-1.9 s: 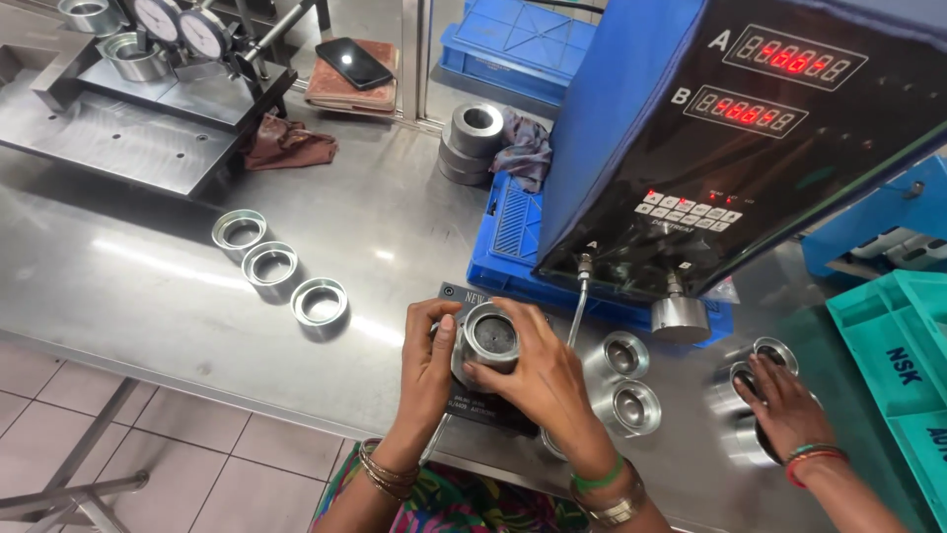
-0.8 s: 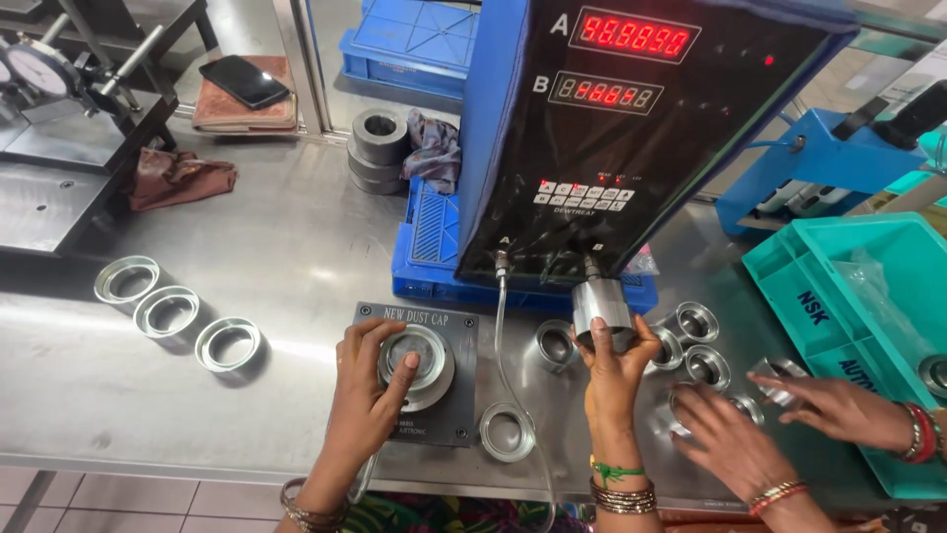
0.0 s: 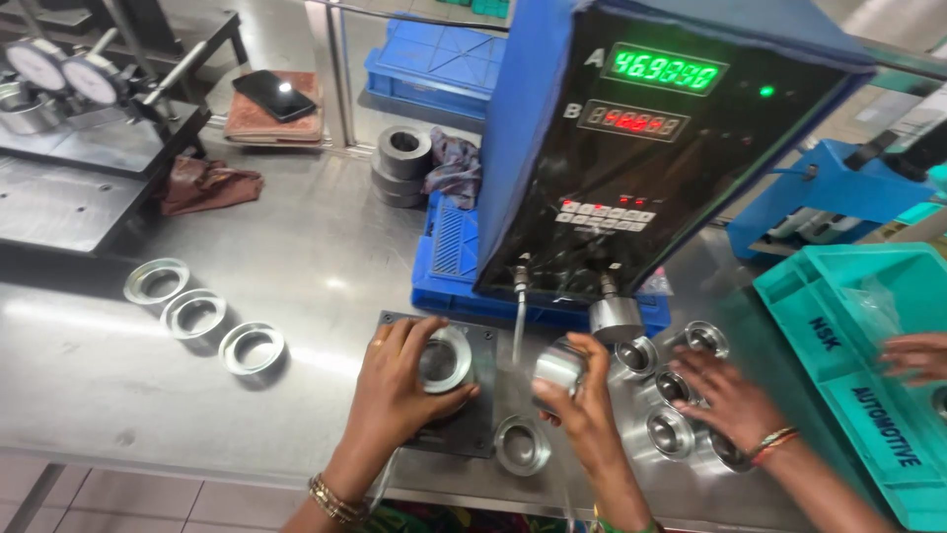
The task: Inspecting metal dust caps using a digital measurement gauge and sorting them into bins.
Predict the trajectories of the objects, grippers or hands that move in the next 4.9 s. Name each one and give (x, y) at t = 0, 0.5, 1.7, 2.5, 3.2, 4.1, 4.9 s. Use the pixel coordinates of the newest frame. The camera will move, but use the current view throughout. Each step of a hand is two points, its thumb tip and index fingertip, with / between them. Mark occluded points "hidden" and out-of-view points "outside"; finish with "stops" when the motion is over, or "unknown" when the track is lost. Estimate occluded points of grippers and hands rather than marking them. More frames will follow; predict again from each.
steel dust cap: (441, 358) (325, 362) (292, 310) stops
steel dust cap: (559, 370) (439, 358) (445, 359) (446, 363) (312, 369) (280, 341) (280, 341)
steel dust cap: (636, 355) (636, 355) (621, 335) (597, 379) (437, 362) stops
steel dust cap: (521, 446) (521, 446) (521, 446) (521, 446) hidden (565, 416) (580, 427)
left hand: (474, 388)/(442, 317) (367, 373)/(331, 334) (436, 334)/(430, 315) (476, 398)/(444, 317) (346, 377)/(311, 333) (437, 343)/(425, 313) (438, 347)/(428, 321)
right hand: (553, 375)/(565, 339) (472, 369)/(491, 322) (681, 344)/(656, 330) (734, 412)/(676, 386) (432, 388)/(464, 321) (543, 445)/(557, 389) (555, 436)/(589, 386)

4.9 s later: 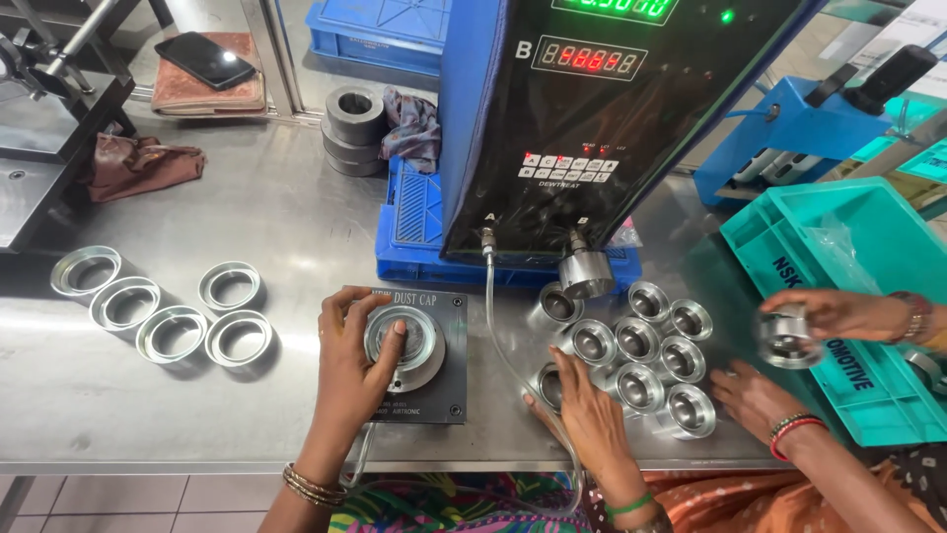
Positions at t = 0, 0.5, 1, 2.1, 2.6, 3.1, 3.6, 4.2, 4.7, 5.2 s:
steel dust cap: (240, 339) (240, 339) (240, 339) (240, 339) (226, 336) (206, 335) stops
steel dust cap: (400, 338) (399, 339) (401, 338) (291, 293) (299, 341) (274, 321) stops
steel dust cap: (553, 386) (591, 301) (587, 287) (396, 333) stops
steel dust cap: (592, 342) (592, 342) (592, 342) (592, 342) (582, 360) (585, 299) stops
left hand: (401, 326)/(389, 300) (400, 325)/(392, 305) (402, 324)/(393, 305) (348, 310)/(289, 258) (330, 357)/(300, 315) (382, 324)/(366, 297) (389, 327)/(378, 305) (395, 326)/(385, 306) (397, 329)/(388, 309) (401, 328)/(392, 310)
right hand: (530, 398)/(558, 346) (575, 307)/(613, 293) (589, 284)/(616, 275) (376, 375)/(384, 293) (559, 390)/(582, 373) (580, 307)/(609, 294) (581, 291)/(615, 282) (585, 289)/(614, 284) (602, 299)/(619, 289) (597, 290)/(615, 281)

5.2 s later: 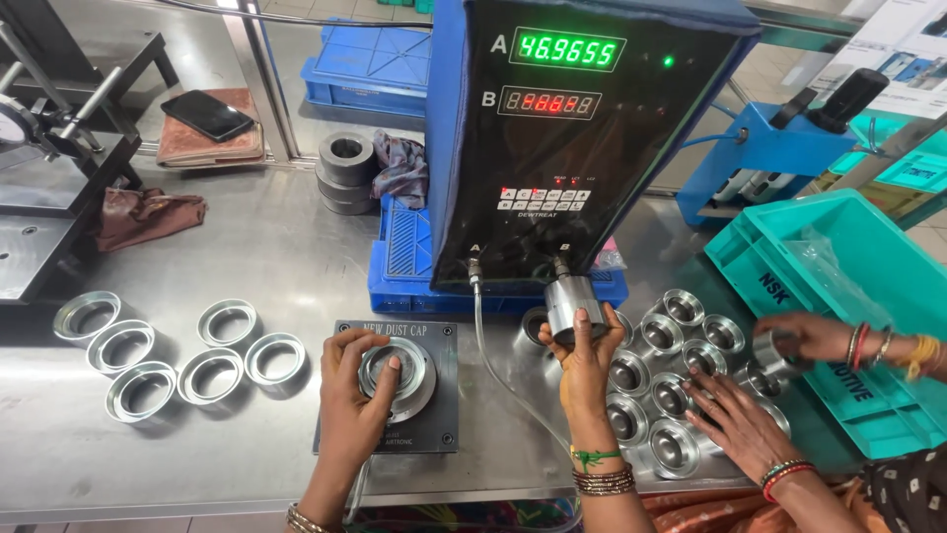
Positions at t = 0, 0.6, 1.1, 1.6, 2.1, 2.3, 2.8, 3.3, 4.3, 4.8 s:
steel dust cap: (121, 346) (121, 346) (121, 346) (121, 346) (121, 346) (121, 346) (121, 346) (121, 346) (121, 346) (83, 352)
steel dust cap: (142, 391) (142, 391) (142, 391) (142, 391) (142, 391) (142, 391) (142, 391) (142, 391) (142, 391) (65, 414)
steel dust cap: (228, 324) (228, 324) (228, 324) (228, 324) (228, 324) (228, 324) (228, 324) (228, 324) (228, 324) (193, 277)
steel dust cap: (210, 376) (210, 376) (210, 376) (210, 376) (188, 366) (171, 356) (167, 353) (167, 353) (167, 353) (148, 324)
steel dust cap: (275, 360) (275, 360) (275, 360) (275, 360) (275, 360) (266, 345) (258, 345) (258, 345) (258, 345) (214, 310)
steel dust cap: (391, 370) (390, 370) (401, 370) (246, 401) (237, 400) (215, 390) (200, 393) (200, 393) (200, 393) (135, 377)
steel dust cap: (576, 317) (576, 321) (564, 360) (385, 359) (395, 368) (395, 368) (390, 370) (390, 372) (293, 404) (223, 359)
steel dust cap: hidden (628, 380) (628, 380) (628, 380) (572, 363) (555, 406) (574, 316) (571, 320) (391, 366) (391, 366)
steel dust cap: (536, 326) (536, 326) (536, 326) (536, 326) (536, 326) (536, 326) (536, 326) (536, 326) (533, 322) (571, 343)
left hand: (394, 360)/(386, 343) (396, 362)/(386, 344) (433, 400)/(399, 336) (295, 407)/(247, 374) (276, 394)/(254, 364) (262, 361)/(251, 345) (356, 344)/(366, 340) (393, 364)/(379, 339) (323, 421)/(291, 370) (263, 368)/(238, 333)
right hand: (584, 313)/(603, 303) (572, 308)/(583, 295) (562, 352)/(582, 333) (360, 397)/(377, 324) (545, 396)/(573, 369) (528, 413)/(562, 371) (565, 319)/(601, 309) (581, 306)/(595, 299) (517, 348)/(529, 326) (544, 352)/(576, 326)

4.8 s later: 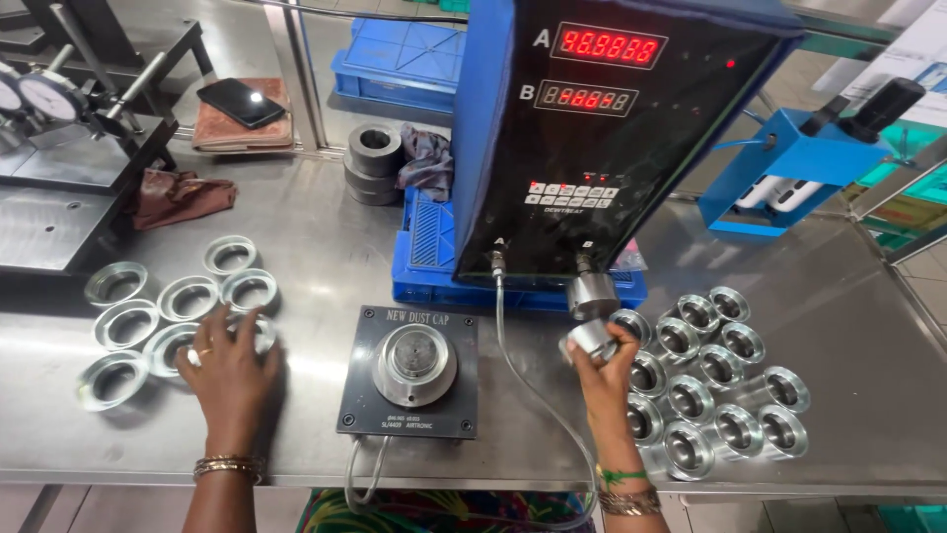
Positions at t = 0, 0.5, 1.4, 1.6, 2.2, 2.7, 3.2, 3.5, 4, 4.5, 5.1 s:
steel dust cap: (114, 379) (78, 391) stops
steel dust cap: (175, 349) (154, 357) stops
steel dust cap: (254, 338) (221, 332) stops
steel dust cap: (414, 357) (411, 357) (421, 356) (398, 327) (251, 384) (218, 385) stops
steel dust cap: (592, 342) (595, 309) (568, 371) (475, 355) (415, 359) (415, 359) (414, 360) (415, 358) (416, 356) (270, 371) (268, 346)
steel dust cap: (641, 419) (641, 419) (641, 419) (641, 419) (641, 417) (594, 394) (596, 310) (591, 312) (545, 353) (404, 367) (416, 356)
steel dust cap: (644, 373) (644, 373) (644, 373) (644, 373) (644, 373) (644, 373) (644, 373) (644, 373) (644, 373) (644, 373) (618, 397)
left hand: (291, 348)/(269, 314) (399, 340)/(393, 316) (451, 389)/(425, 315) (437, 357)/(393, 281) (288, 391)/(255, 357) (403, 333)/(388, 307) (402, 331)/(393, 313) (401, 332)/(392, 313) (446, 391)/(420, 319) (309, 384)/(264, 347) (355, 329)/(333, 302)
right hand: (565, 349)/(598, 325) (589, 309)/(623, 302) (567, 364)/(577, 335) (450, 376)/(479, 311) (585, 400)/(609, 399) (570, 394)/(598, 363) (581, 312)/(621, 303) (622, 302)/(579, 303) (527, 362)/(544, 325) (388, 398)/(410, 330) (587, 412)/(618, 382)

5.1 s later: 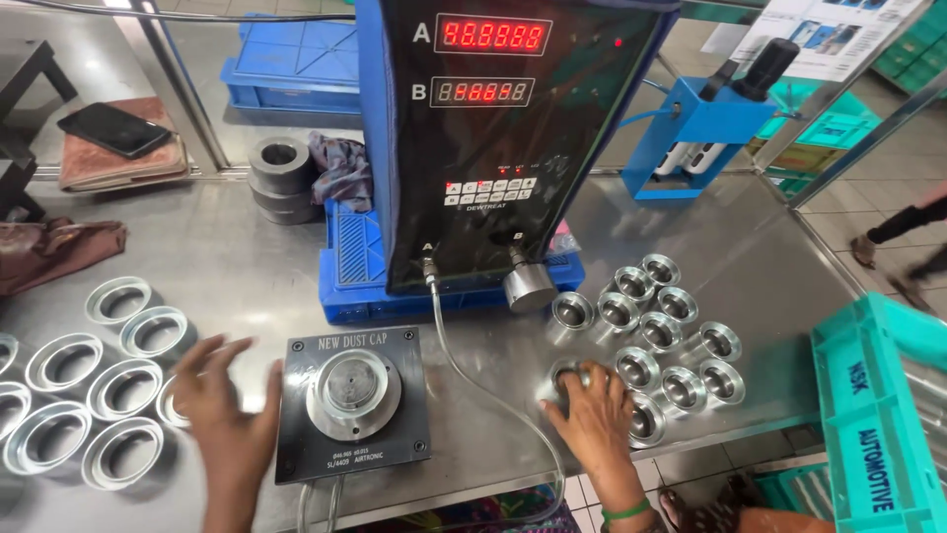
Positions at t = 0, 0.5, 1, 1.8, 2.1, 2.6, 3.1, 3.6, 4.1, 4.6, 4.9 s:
steel dust cap: (9, 406) (9, 406) (9, 406) (9, 406) (9, 406) outside outside outside outside outside outside
steel dust cap: (65, 361) (65, 361) (65, 361) (65, 361) (65, 361) (45, 368) (14, 353) stops
steel dust cap: (47, 437) (47, 437) (47, 437) (47, 437) (47, 437) (23, 449) outside outside outside outside outside
steel dust cap: (126, 388) (126, 388) (126, 388) (126, 388) (126, 388) (84, 398) outside stops
steel dust cap: (123, 452) (123, 452) (123, 452) (123, 452) (123, 452) (90, 456) (42, 455) (42, 455) (42, 455) (42, 455) (11, 467)
steel dust cap: (180, 400) (180, 400) (180, 400) (180, 400) (180, 400) (171, 391) (128, 378) stops
steel dust cap: (354, 385) (350, 392) (346, 389) (273, 380) (208, 483) (189, 446) (129, 438) (129, 438) (129, 438) (129, 438) (93, 442)
steel dust cap: (570, 382) (537, 309) (531, 301) (376, 393) (353, 391) (357, 387) (357, 387) (361, 389) (310, 367) (218, 428) (193, 408)
steel dust cap: (571, 311) (571, 311) (571, 311) (571, 311) (571, 311) (562, 388) (540, 306) (538, 311) (406, 381) (350, 389) (350, 389)
left hand: (280, 370)/(249, 346) (333, 365)/(315, 343) (334, 363)/(322, 344) (330, 398)/(262, 344) (254, 480)/(197, 441) (236, 447)/(200, 411) (317, 379)/(303, 358) (375, 392)/(354, 359) (362, 383)/(306, 331) (259, 431)/(210, 401) (231, 406)/(177, 375)
right hand: (543, 403)/(569, 366) (524, 318)/(556, 301) (521, 306)/(558, 281) (358, 430)/(377, 353) (351, 411)/(373, 346) (537, 396)/(568, 355) (521, 311)/(558, 294) (562, 300)/(530, 299) (394, 402)/(418, 334) (486, 386)/(505, 367) (595, 439)/(620, 423)

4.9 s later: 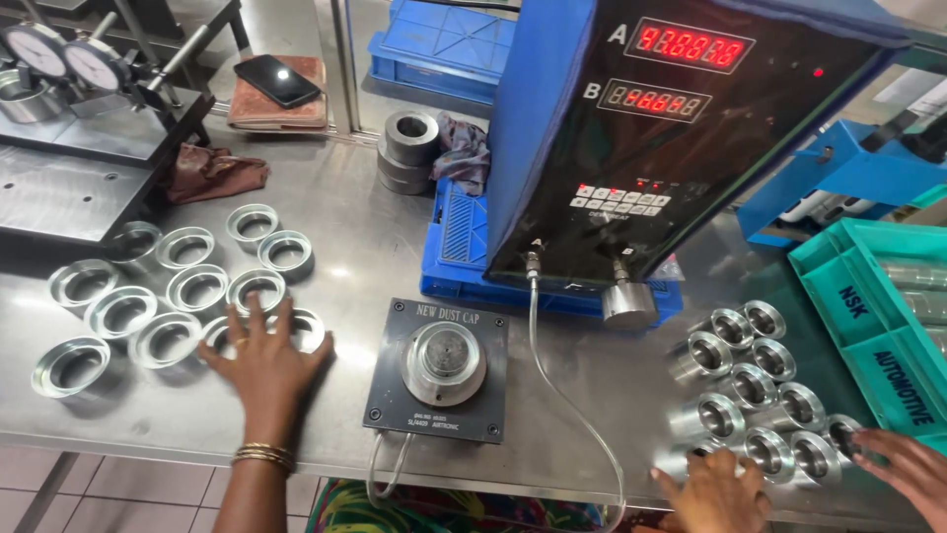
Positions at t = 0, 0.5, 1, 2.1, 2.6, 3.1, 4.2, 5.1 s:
steel dust cap: (83, 281) (57, 273) (57, 273) (57, 273) (57, 273) (57, 273) hidden hidden
steel dust cap: (121, 311) (87, 306) (87, 306) (87, 306) (87, 306) (87, 306) (87, 306) hidden
steel dust cap: (167, 339) (104, 352) (104, 352) (104, 352) (104, 352) (104, 352) (104, 352) hidden
steel dust cap: (256, 292) (216, 279) stops
steel dust cap: (225, 338) (171, 339) stops
steel dust cap: (300, 332) (237, 321) stops
steel dust cap: (445, 352) (445, 352) (443, 352) (325, 343) (298, 331) (298, 331) (298, 331) hidden
steel dust cap: (707, 457) (630, 350) (631, 321) (445, 356) (445, 356) (443, 365) (441, 357) (338, 332)
steel dust cap: (719, 416) (719, 416) (719, 416) (719, 416) (586, 403) (577, 403) (631, 323) (439, 362)
left hand: (329, 339)/(292, 300) (392, 322)/(374, 289) (449, 340)/(440, 313) (359, 357)/(323, 316) (402, 315)/(384, 282) (470, 356)/(453, 320) (469, 351)/(439, 307) (384, 354)/(337, 303)
right hand: (658, 472)/(687, 464) (619, 355)/(654, 338) (675, 314)/(612, 309) (512, 371)/(536, 337) (573, 423)/(594, 384) (561, 435)/(566, 369) (667, 328)/(607, 329) (419, 390)/(442, 317)

